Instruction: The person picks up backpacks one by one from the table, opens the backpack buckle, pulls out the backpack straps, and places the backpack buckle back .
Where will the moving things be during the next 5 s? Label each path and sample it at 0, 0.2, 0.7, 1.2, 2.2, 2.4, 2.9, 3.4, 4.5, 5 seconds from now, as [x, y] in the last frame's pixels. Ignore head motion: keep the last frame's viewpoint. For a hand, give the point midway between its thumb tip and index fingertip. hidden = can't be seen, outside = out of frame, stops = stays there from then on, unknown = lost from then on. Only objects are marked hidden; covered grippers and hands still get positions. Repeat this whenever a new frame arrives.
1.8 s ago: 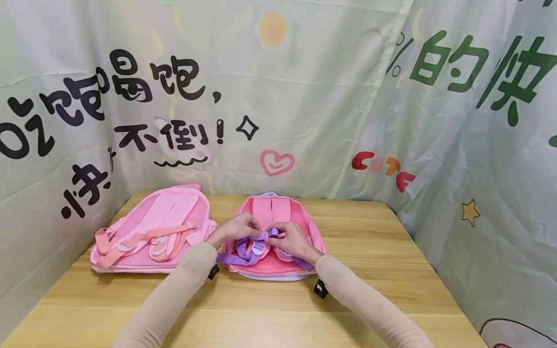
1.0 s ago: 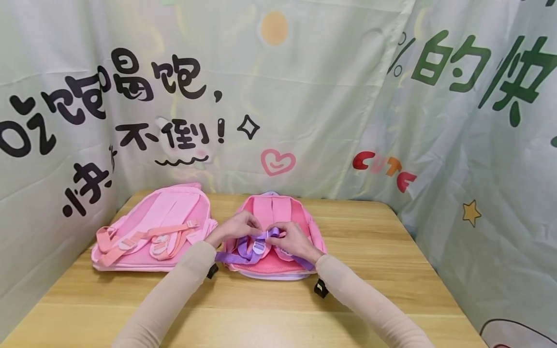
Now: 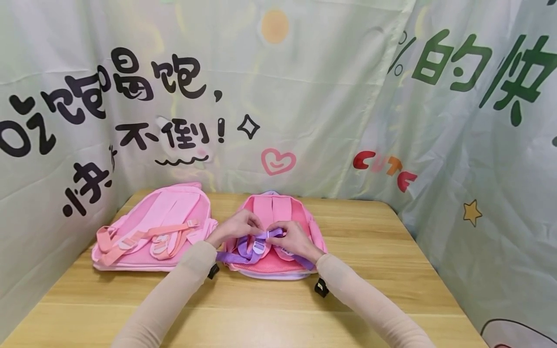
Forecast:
left hand: [267, 233] [268, 234] [268, 235] [271, 239] [273, 242] [273, 242] [274, 242] [274, 242] [277, 240] [278, 236]
right hand: [271, 237] [271, 237] [271, 237] [273, 236] [281, 228] [283, 227] [290, 223] [302, 217] [279, 237] [277, 238]

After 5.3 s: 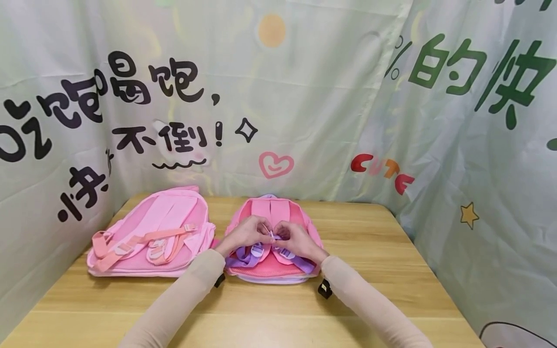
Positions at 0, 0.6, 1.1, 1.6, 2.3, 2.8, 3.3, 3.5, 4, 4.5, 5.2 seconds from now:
purple backpack strap with buckle: [273, 236] [277, 234] [278, 235] [279, 234] [285, 234] [287, 233] [287, 234] [287, 234] [290, 234] stops
right hand: [277, 240] [279, 235] [278, 236] [283, 236] [294, 233] [297, 233] [296, 235] [296, 235] [298, 234] stops

